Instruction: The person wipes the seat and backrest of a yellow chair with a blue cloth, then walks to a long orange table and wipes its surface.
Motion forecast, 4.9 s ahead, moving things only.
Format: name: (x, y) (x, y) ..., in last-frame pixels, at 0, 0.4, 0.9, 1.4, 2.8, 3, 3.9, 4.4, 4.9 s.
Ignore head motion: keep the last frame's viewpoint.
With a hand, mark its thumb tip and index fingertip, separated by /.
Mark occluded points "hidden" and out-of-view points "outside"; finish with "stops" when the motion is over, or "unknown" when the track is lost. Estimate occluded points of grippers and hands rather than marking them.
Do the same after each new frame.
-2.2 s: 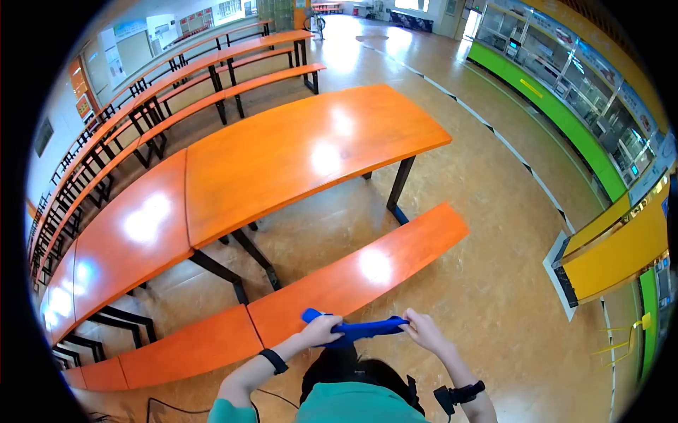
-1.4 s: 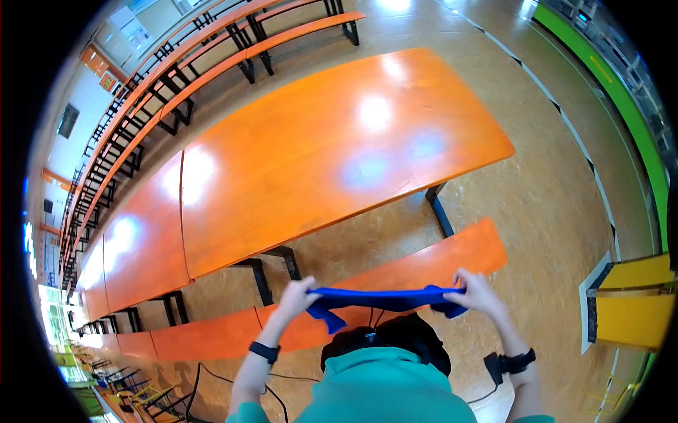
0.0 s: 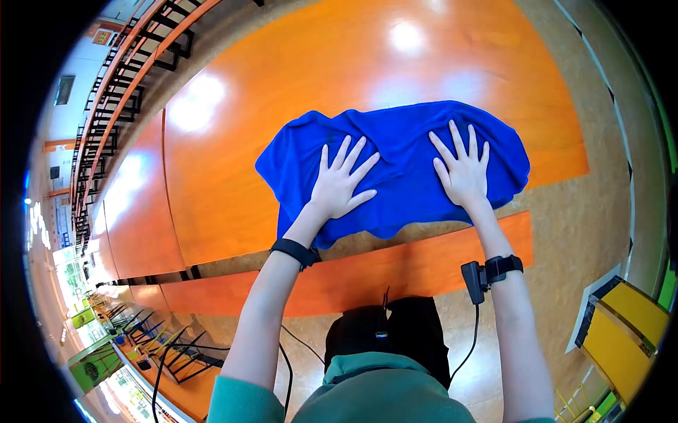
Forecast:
blue cloth: (394, 169) (400, 169) (402, 184) (401, 183) (461, 145) (465, 144) (471, 150) (506, 154) (506, 152)
left hand: (377, 191)/(379, 155) (373, 179)/(379, 153) (390, 227)/(391, 191) (387, 210)/(406, 174) (491, 184)/(508, 131) (496, 182)/(513, 126) (509, 187)/(526, 138) (518, 190)/(534, 138) (521, 157)/(525, 130)
right hand: (436, 158)/(432, 133) (441, 153)/(439, 129) (448, 198)/(466, 180) (474, 164)/(472, 173) (565, 137)/(570, 153) (569, 136)/(578, 162) (574, 133)/(575, 146) (573, 126)/(566, 135) (568, 118)/(559, 130)

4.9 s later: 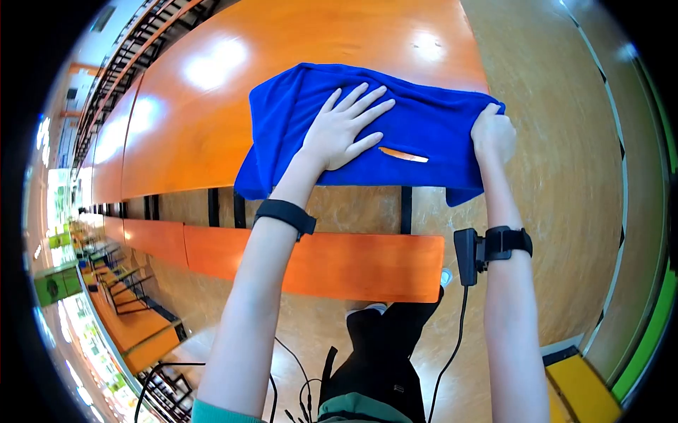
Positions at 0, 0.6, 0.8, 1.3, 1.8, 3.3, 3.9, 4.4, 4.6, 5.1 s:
blue cloth: (366, 132) (388, 126) (395, 126) (392, 73) (392, 40) (382, 13) (375, 9) (366, 4) (360, 3) (353, 10)
left hand: (377, 137)/(389, 102) (391, 106)/(364, 77) (397, 94)/(355, 78) (397, 41)/(356, 31) (390, 21)/(351, 10) (365, 2)/(340, 6) (346, 3)/(317, 4) (345, 3)/(318, 5) (347, 4)/(320, 7) outside
right hand: (496, 103)/(489, 125) (469, 72)/(477, 92) (459, 47)/(470, 65) outside outside outside (323, 3)/outside (306, 8)/(289, 1) (302, 10)/(283, 5) (256, 23)/(241, 23)

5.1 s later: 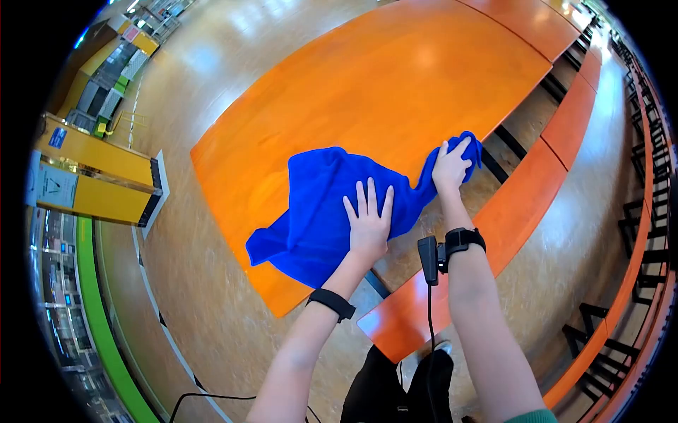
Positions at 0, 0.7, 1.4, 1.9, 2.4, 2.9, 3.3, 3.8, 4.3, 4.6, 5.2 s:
blue cloth: (344, 209) (391, 173) (472, 107) (502, 86) (505, 80) (509, 77) (501, 78) (507, 71) (515, 57) (523, 47) (542, 44)
left hand: (382, 232)/(389, 187) (436, 188)/(429, 133) (506, 118)/(495, 75) (517, 103)/(510, 65) (520, 98)/(503, 58) (527, 82)/(500, 54) (521, 78)/(499, 55) (520, 65)/(505, 48) (545, 62)/(523, 36) (544, 53)/(527, 30) (554, 49)/(542, 34)
right hand: (443, 140)/(471, 136) (483, 105)/(495, 102) (524, 72)/(530, 70) (528, 67)/(533, 65) (538, 75)/(536, 74) (550, 68)/(551, 73) (541, 60)/(536, 67) (547, 56)/(549, 67) (556, 50)/(556, 58) (561, 48)/(560, 55) (567, 46)/(565, 51)

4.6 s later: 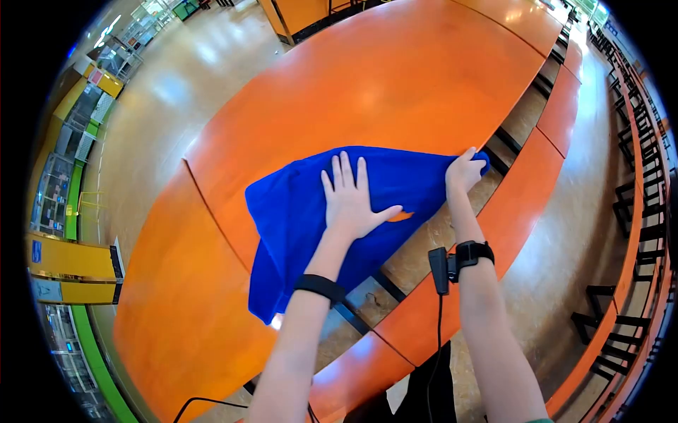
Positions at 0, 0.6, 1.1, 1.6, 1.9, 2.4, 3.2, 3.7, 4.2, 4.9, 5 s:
blue cloth: (339, 211) (413, 162) (424, 158) (423, 146) (446, 127) (458, 100) (494, 72) (506, 63) (512, 57) stops
left hand: (396, 207)/(356, 158) (451, 157)/(420, 130) (462, 145)/(435, 121) (454, 125)/(425, 104) (456, 108)/(432, 83) (481, 86)/(461, 64) (506, 56)/(494, 43) (515, 52)/(505, 38) (516, 45)/(506, 31) (519, 41)/(511, 29) unknown
right hand: (474, 147)/(472, 160) (507, 114)/(501, 125) (508, 112)/(496, 112) (504, 111)/(499, 116) (512, 100)/(509, 113) (525, 84)/(523, 95) (540, 62)/(544, 68) (538, 58)/(544, 66) (543, 52)/(547, 60) (547, 49)/(549, 57) (547, 48)/(549, 56)

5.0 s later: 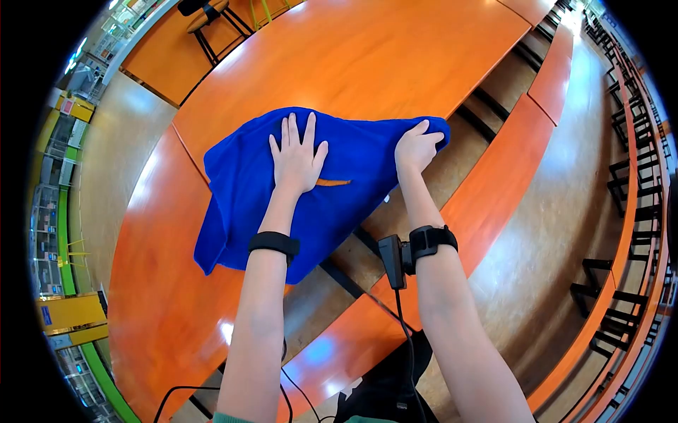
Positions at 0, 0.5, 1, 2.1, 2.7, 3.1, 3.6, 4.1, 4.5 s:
blue cloth: (302, 185) (346, 137) (390, 90) (473, 52) (490, 39) (498, 34) (498, 32) (502, 29) (512, 21)
right hand: (426, 119)/(436, 132) (455, 89)/(464, 102) (487, 56)/(489, 71) (513, 35)/(520, 44) (519, 28)/(525, 29) (530, 26)/(530, 25) (523, 21)/(533, 27) (529, 16)/(536, 21) (534, 12)/(539, 15)

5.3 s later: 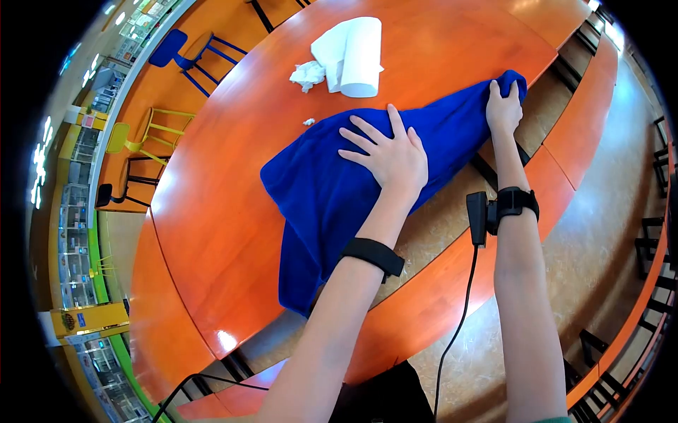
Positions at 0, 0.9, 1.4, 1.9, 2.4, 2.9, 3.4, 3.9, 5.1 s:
blue cloth: (366, 178) (441, 118) (467, 91) (505, 55) (528, 32) (537, 25) (545, 24) (560, 20) (572, 10)
white paper towel roll: (355, 57) (374, 46) (362, 47) stops
left hand: (408, 129)/(386, 105) (475, 80)/(453, 58) (500, 51)/(480, 32) (525, 29)/(508, 14) (537, 13)/(524, 2) (542, 9)/outside (549, 11)/outside (568, 30)/(566, 15) (580, 21)/(577, 8)
right hand: (492, 80)/(512, 81) (525, 51)/(544, 54) (533, 36)/(549, 40) (550, 24)/(562, 30) (561, 16)/(571, 23) (566, 14)/(574, 20) (568, 15)/(575, 19) (574, 10)/(580, 13) unknown

